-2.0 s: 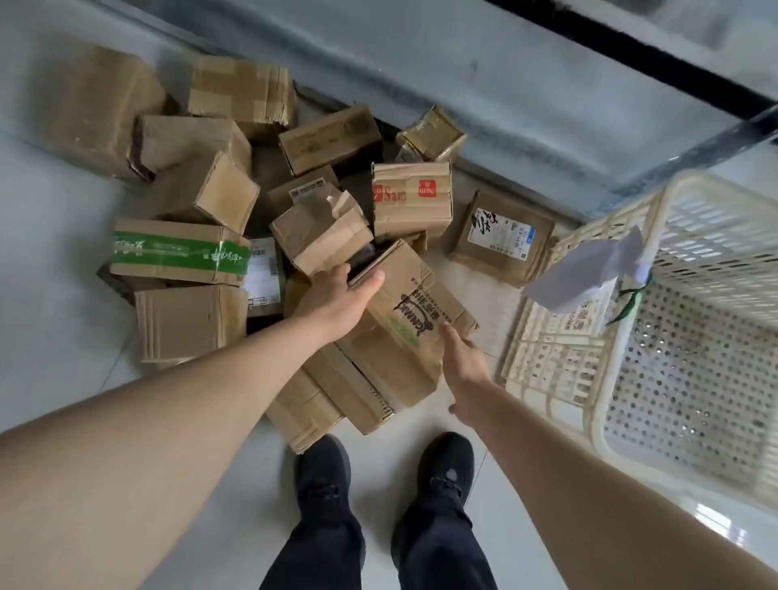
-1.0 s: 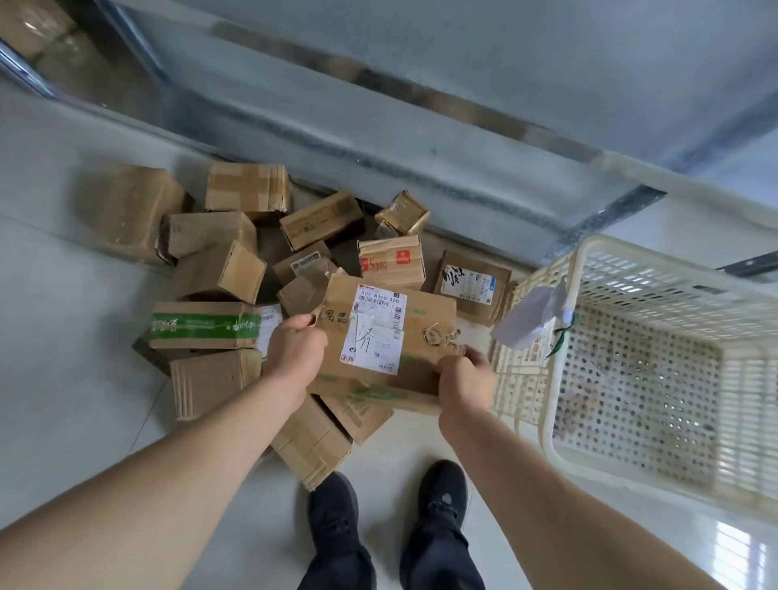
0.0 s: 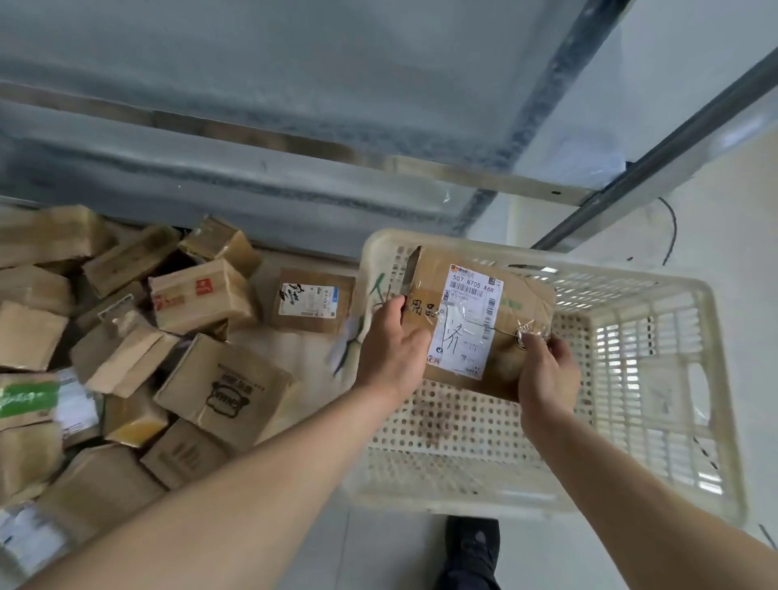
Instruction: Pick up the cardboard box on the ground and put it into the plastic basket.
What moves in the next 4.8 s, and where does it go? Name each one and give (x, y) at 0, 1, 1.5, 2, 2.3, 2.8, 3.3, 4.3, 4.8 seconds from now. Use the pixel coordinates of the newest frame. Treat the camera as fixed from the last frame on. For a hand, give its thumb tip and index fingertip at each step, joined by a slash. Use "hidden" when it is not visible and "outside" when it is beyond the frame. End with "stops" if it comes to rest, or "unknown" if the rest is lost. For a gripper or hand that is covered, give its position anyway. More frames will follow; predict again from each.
cardboard box with green logo and white label: (477, 325) (417, 320) (415, 327) stops
small cardboard box with green tape: (24, 399) (24, 399) (24, 399) (24, 399) (24, 399) (24, 399) (7, 384) (80, 341) (456, 366)
left hand: (429, 331)/(416, 298) (394, 336)/(373, 319) (411, 341)/(406, 326) (330, 353)/(338, 329) outside/(56, 352) outside outside outside (377, 388)/(386, 374)
right hand: (522, 337)/(518, 338) (436, 344)/(446, 317) (447, 335)/(471, 317) (353, 342)/(394, 316) (103, 381)/(204, 335) (5, 381)/(62, 354) outside (47, 327)/(109, 318) (515, 360)/(502, 358)

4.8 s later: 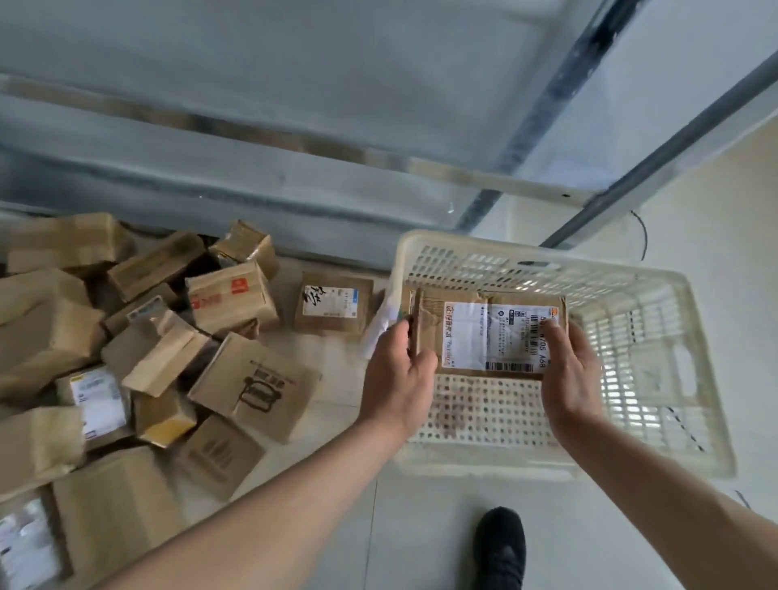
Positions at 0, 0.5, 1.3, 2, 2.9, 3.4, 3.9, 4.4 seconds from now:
small cardboard box with green tape: (489, 335) (450, 378) (422, 372) (412, 364) stops
long cardboard box with label marked 7786: (119, 513) (119, 513) (119, 513) (119, 513) (119, 513) (119, 513) (102, 509) outside
left hand: (427, 350)/(431, 340) (424, 371)/(410, 369) (409, 378)/(385, 363) (421, 411)/(430, 397) outside outside/(0, 514) outside/(9, 515) outside
right hand: (546, 321)/(531, 324) (483, 380)/(477, 378) (443, 379)/(437, 366) (456, 364)/(468, 342) outside (53, 485)/(61, 495) (53, 452)/(104, 484) outside

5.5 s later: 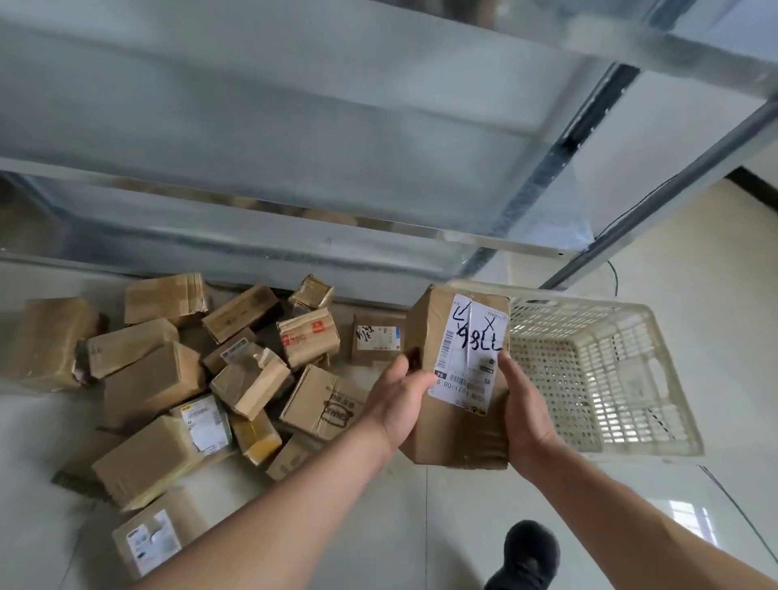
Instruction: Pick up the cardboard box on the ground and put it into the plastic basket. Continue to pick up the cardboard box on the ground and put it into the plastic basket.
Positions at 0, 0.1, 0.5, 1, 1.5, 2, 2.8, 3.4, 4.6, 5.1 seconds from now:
long cardboard box with label marked 7786: (459, 377) (493, 366) (572, 366) (559, 372) (535, 344) (525, 341) stops
left hand: (439, 375)/(439, 370) (486, 363)/(483, 353) (584, 359)/(567, 342) (558, 359)/(551, 354) (505, 339)/(494, 328) (504, 347)/(511, 343) (526, 334)/(503, 319) (409, 358)/(389, 359) (58, 499)/(61, 504) (73, 487)/(92, 480)
right hand: (495, 352)/(469, 362) (530, 344)/(502, 350) (603, 344)/(581, 357) (576, 375)/(574, 373) (552, 359)/(576, 359) (544, 363)/(548, 353) (561, 320)/(567, 319) (483, 299)/(474, 307) (140, 399)/(151, 410) (94, 468)/(108, 469)

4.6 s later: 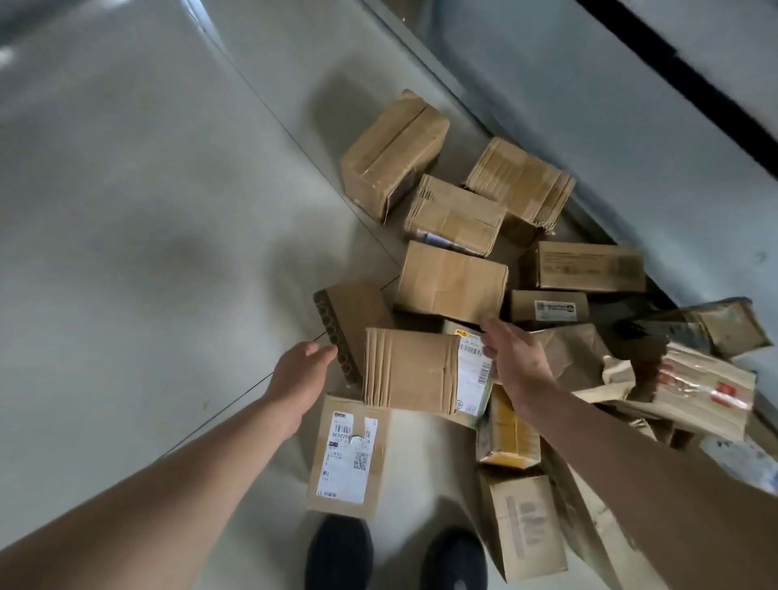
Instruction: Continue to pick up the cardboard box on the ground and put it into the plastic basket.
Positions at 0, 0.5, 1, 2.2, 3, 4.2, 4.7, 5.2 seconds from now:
worn dark cardboard box with patterned tape: (354, 324) (347, 324) (438, 332) (608, 390) outside outside outside outside
left hand: (330, 342)/(321, 340) (332, 325)/(348, 333) (392, 329)/(387, 327) (567, 300)/(527, 331) outside outside outside outside
right hand: (481, 311)/(471, 329) (358, 324)/(366, 334) (490, 297)/(457, 312) (715, 345)/(689, 367) outside outside outside outside

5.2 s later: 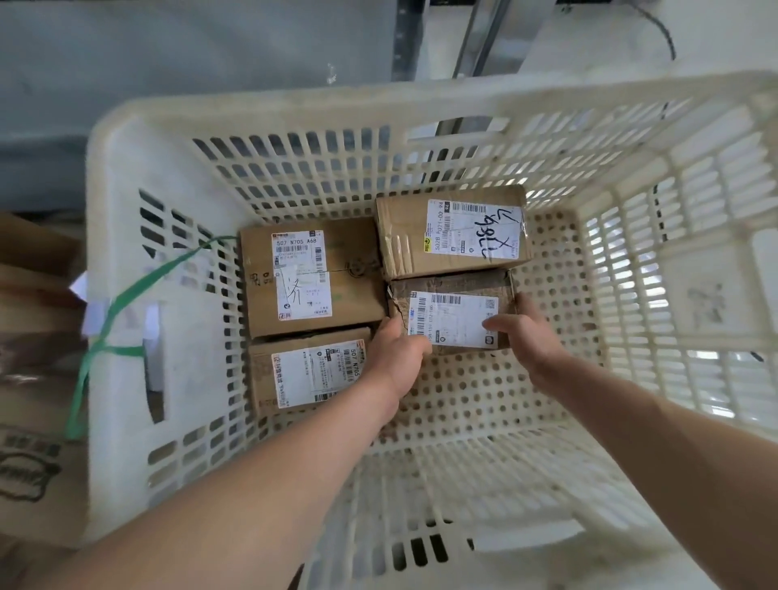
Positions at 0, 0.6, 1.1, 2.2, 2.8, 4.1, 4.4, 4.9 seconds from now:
left hand: (435, 352)/(429, 318) (229, 328)/(246, 316) unknown
right hand: (488, 325)/(495, 304) (453, 167)/(477, 206) unknown

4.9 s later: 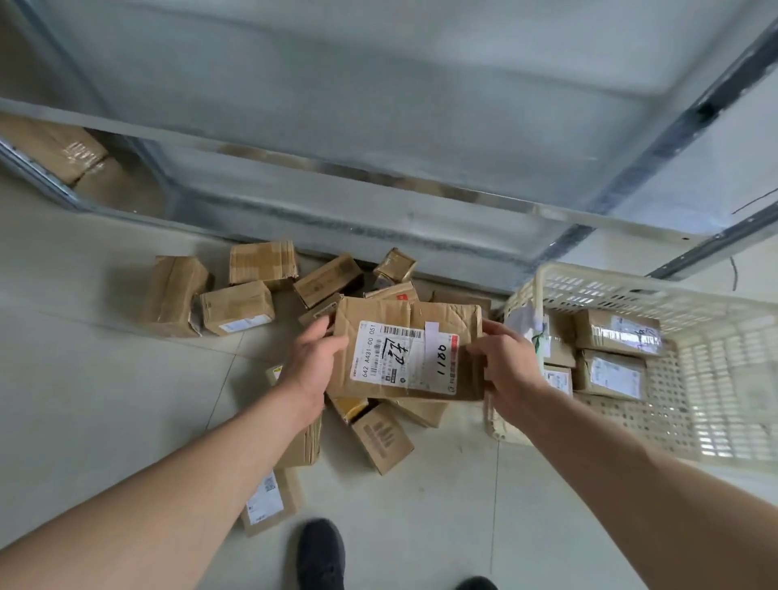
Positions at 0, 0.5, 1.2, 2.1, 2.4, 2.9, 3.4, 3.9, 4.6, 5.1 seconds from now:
cardboard box with label marked 1100: (407, 349) (619, 381) (662, 398) (561, 426) (626, 427) (607, 427) stops
left hand: (346, 339)/(360, 321) (588, 371)/(590, 350) (670, 367)/(621, 333) (554, 406)/(541, 401) (613, 405)/(602, 398) (608, 420)/(605, 416) (605, 420)/(587, 409) (565, 409)/(551, 402) (583, 321)/(585, 335) (361, 389)/(367, 405)
right hand: (472, 354)/(463, 328) (721, 389)/(704, 360) (739, 386)/(729, 375) (615, 409)/(607, 407) (677, 402)/(670, 408) (657, 421)/(649, 417) (652, 426)/(643, 412) (655, 419)/(658, 401) (669, 318)/(654, 324) (566, 302)/(548, 309)

